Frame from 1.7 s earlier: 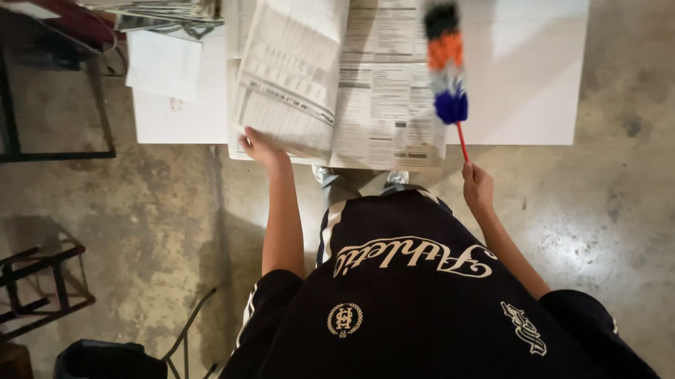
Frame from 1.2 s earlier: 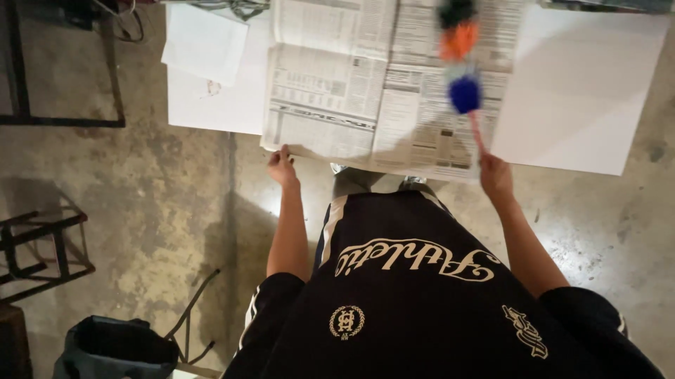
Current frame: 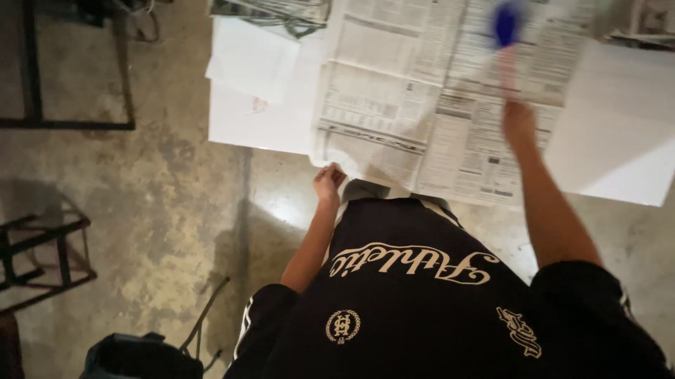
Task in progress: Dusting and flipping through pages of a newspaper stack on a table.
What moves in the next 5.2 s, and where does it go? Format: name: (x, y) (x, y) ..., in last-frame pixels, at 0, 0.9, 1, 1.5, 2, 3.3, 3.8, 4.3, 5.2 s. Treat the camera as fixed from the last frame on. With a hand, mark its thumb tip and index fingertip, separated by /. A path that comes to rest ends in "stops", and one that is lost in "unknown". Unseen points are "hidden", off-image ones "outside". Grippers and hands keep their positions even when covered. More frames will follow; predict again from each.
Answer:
multicolored feather duster with red handle: (507, 19) (591, 135) (620, 134) (557, 101) (572, 97) (442, 114) (475, 65) (473, 7) (543, 58)
newspaper: (441, 86) (396, 66) (396, 66) (393, 50) (398, 51) (386, 69) (400, 73) (429, 76) (435, 83)
left hand: (333, 164)/(333, 167) (305, 152)/(288, 153) (352, 149)/(345, 144) (448, 159)/(455, 153) (447, 136)/(438, 136) (289, 141)/(290, 139) (302, 149)/(303, 150) (326, 149)/(326, 152) (330, 153)/(332, 155)
right hand: (506, 103)/(512, 114) (558, 208)/(547, 223) (561, 204)/(544, 217) (542, 181)/(527, 197) (548, 176)/(533, 191) (502, 168)/(505, 177) (506, 142)/(512, 149) (494, 74)/(499, 92) (529, 130)/(528, 146)

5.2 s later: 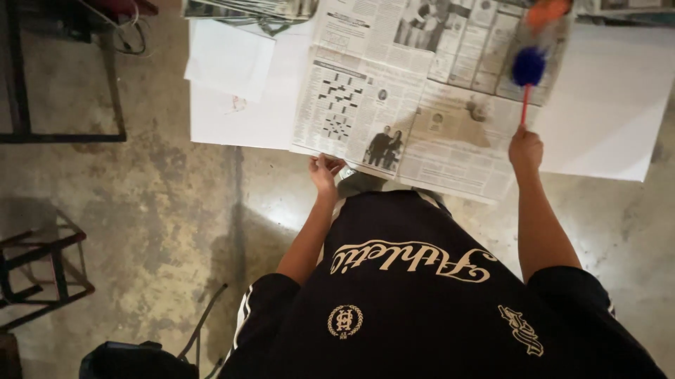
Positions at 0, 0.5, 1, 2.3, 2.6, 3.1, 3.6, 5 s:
multicolored feather duster with red handle: (533, 51) (488, 141) (432, 43) (444, 70) (359, 130) (419, 58) (428, 65) (373, 80)
newspaper: (425, 80) (394, 67) (376, 47) (321, 63) (349, 67) (357, 84) (354, 91) (350, 61)
left hand: (322, 154)/(324, 156) (302, 149)/(303, 150) (362, 142)/(352, 134) (287, 152)/(287, 147) (277, 147)/(279, 156) (281, 157)/(284, 161) (280, 158)/(282, 157) (291, 111)/(281, 88)
right hand: (521, 124)/(520, 140) (527, 202)/(530, 209) (481, 109)/(484, 117) (478, 144)/(479, 157) (433, 165)/(439, 170) (457, 124)/(464, 130) (461, 140)/(460, 134) (429, 138)/(427, 145)

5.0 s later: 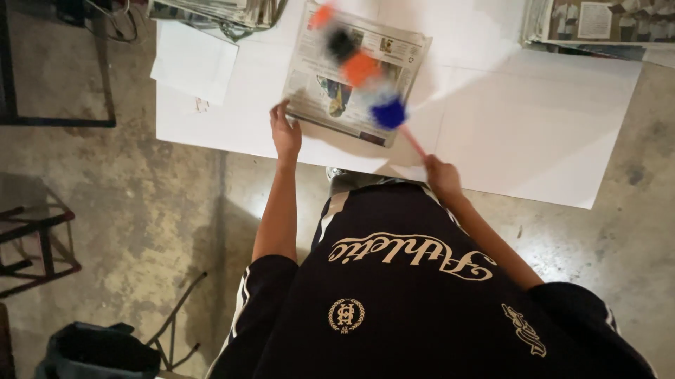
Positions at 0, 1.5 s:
multicolored feather duster with red handle: (378, 97) (437, 72)
newspaper: (356, 76) (318, 40)
left hand: (295, 121)/(287, 99) (280, 44)/(285, 41)
right hand: (430, 156)/(428, 162) (360, 137)/(345, 130)

